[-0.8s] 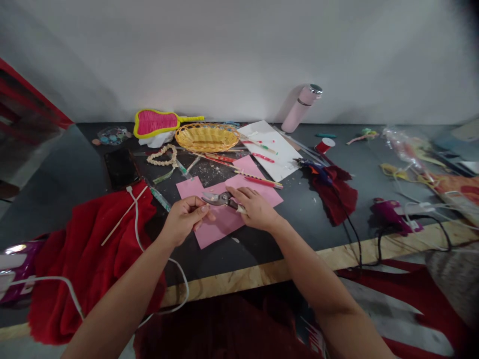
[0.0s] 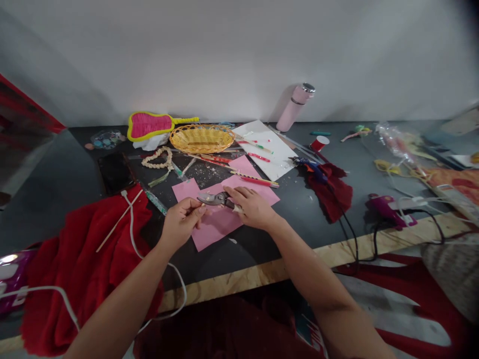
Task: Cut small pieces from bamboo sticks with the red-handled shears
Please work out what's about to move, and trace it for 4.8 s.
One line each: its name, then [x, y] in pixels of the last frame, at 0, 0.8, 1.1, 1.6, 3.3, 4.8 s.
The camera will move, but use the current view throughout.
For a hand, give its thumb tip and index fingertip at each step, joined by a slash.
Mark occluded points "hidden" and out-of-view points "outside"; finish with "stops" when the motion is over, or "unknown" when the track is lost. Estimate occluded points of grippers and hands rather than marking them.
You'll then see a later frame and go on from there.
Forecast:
small dark red cloth: [332, 191] [332, 191] [332, 191] [332, 191] hidden [279, 245]

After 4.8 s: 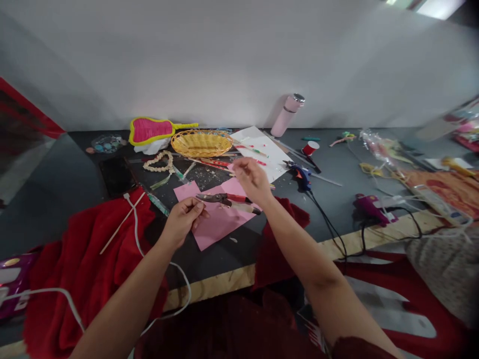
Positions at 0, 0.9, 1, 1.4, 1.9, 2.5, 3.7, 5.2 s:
red-handled shears: [228, 199] [244, 181] [245, 181] [245, 181] [225, 198] stops
plain bamboo stick: [202, 202] [209, 193] [207, 191] [206, 189] [200, 201] [202, 205] stops
left hand: [206, 203]/[203, 209] [210, 219]/[202, 202] [209, 222]/[202, 202] [190, 222]/[192, 202] [200, 204]/[199, 198] [205, 207]/[206, 213] [207, 207]/[201, 214] [206, 207]/[202, 212]
right hand: [238, 172]/[235, 165] [244, 189]/[239, 172] [244, 189]/[239, 172] [244, 189]/[240, 172] [229, 204]/[222, 185] [232, 208]/[217, 188] stops

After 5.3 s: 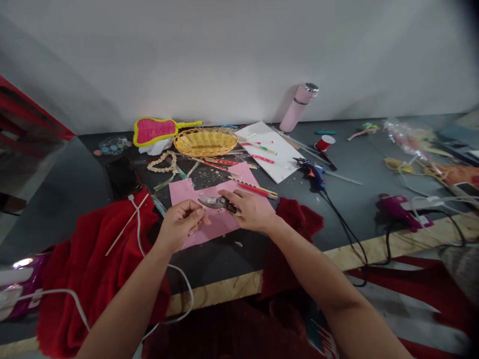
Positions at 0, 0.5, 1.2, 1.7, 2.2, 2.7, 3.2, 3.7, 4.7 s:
red-handled shears: [225, 203] [227, 203] [226, 205] [227, 205] [236, 193] [252, 179] hidden hidden [257, 185]
plain bamboo stick: [203, 207] [205, 209] [204, 210] [203, 208] [195, 199] stops
patterned bamboo stick: [254, 185] [254, 185] [254, 185] [254, 185] hidden hidden hidden hidden [240, 158]
left hand: [205, 209]/[202, 214] [207, 211]/[204, 214] [207, 212]/[203, 219] [206, 211]/[204, 215] [199, 202]/[197, 208] [204, 202]/[201, 205] stops
right hand: [232, 212]/[220, 193] [233, 211]/[221, 190] [232, 213]/[220, 194] [229, 216]/[217, 200] [236, 200]/[234, 182] [249, 185]/[254, 174] [231, 174]/[228, 176] [237, 174]/[236, 175] [243, 160]/[238, 161]

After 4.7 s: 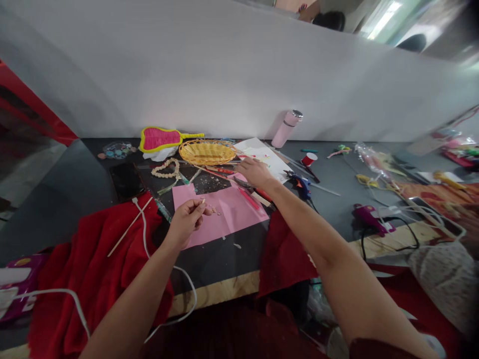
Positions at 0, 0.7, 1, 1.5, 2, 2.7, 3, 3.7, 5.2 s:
plain bamboo stick: [203, 201] [205, 202] [206, 203] [207, 204] [209, 205] [218, 212] stops
left hand: [208, 204]/[206, 209] [210, 205]/[208, 209] [212, 205]/[210, 210] [212, 206]/[211, 210] [213, 206]/[209, 205] [220, 215]/[218, 215] [220, 216]/[218, 217] [220, 217]/[221, 216] [216, 216]/[217, 214]
right hand: [242, 170]/[237, 170] [231, 183]/[228, 183] [228, 184]/[225, 185] [228, 183]/[227, 185] [224, 206]/[218, 207] [223, 213]/[224, 205] [223, 214]/[224, 208] [223, 214]/[221, 214] [221, 212]/[219, 213]

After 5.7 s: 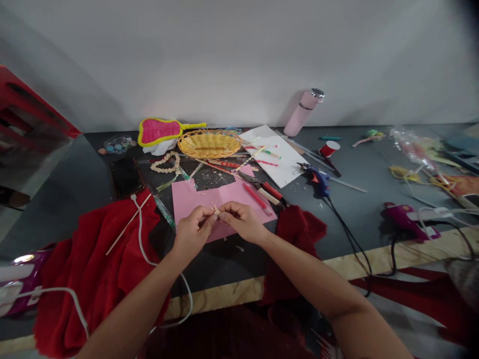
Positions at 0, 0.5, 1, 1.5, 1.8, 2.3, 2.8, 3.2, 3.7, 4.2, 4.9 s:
red-handled shears: [261, 187] [261, 187] [261, 187] [261, 187] [261, 187] [261, 187] [261, 186] [261, 186] [277, 164] [231, 196] [222, 204]
plain bamboo stick: [216, 210] [216, 211] [215, 211] [215, 211] [210, 207] [212, 209] [213, 210] [212, 209] [207, 206] [195, 199] [201, 207]
left hand: [216, 217]/[215, 217] [215, 216]/[216, 217] [215, 216]/[217, 214] [216, 217]/[217, 216] [210, 212]/[211, 210] [211, 211]/[212, 211] [213, 213]/[214, 213] [212, 212]/[213, 212] [208, 209]/[210, 210] [197, 203]/[198, 202] [206, 209]/[205, 211]
right hand: [219, 214]/[217, 214] [219, 215]/[217, 215] [219, 214]/[217, 214] [219, 214]/[217, 215] [225, 209]/[220, 209] [229, 206]/[223, 207] [259, 188]/[261, 188] [263, 188]/[264, 189] [265, 177]/[269, 174] [245, 209]/[232, 200] [234, 214]/[225, 207]

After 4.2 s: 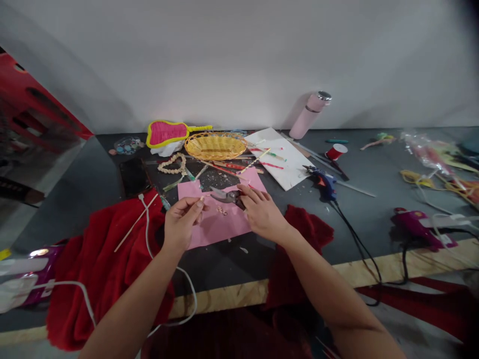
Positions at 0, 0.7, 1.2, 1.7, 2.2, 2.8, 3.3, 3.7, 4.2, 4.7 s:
red-handled shears: [237, 197] [228, 205] [227, 205] [230, 208] [234, 202] [233, 205] [232, 205] [235, 202] stops
plain bamboo stick: [201, 199] [207, 207] [208, 207] [209, 211] [212, 208] [214, 211] [210, 211] [211, 207] stops
left hand: [203, 203]/[204, 202] [211, 210]/[210, 212] [212, 211]/[211, 215] [214, 214]/[214, 217] [214, 209]/[212, 212] [214, 212]/[208, 219] [213, 211]/[205, 218] [215, 210]/[213, 211] [213, 209]/[211, 214] [211, 207]/[209, 212]
right hand: [250, 211]/[237, 202] [239, 215]/[230, 208] [237, 215]/[229, 199] [239, 213]/[229, 198] [243, 209]/[234, 194] [244, 216]/[230, 193] [243, 215]/[230, 197] [245, 210]/[234, 191] [242, 212]/[236, 196] [243, 215]/[235, 208]

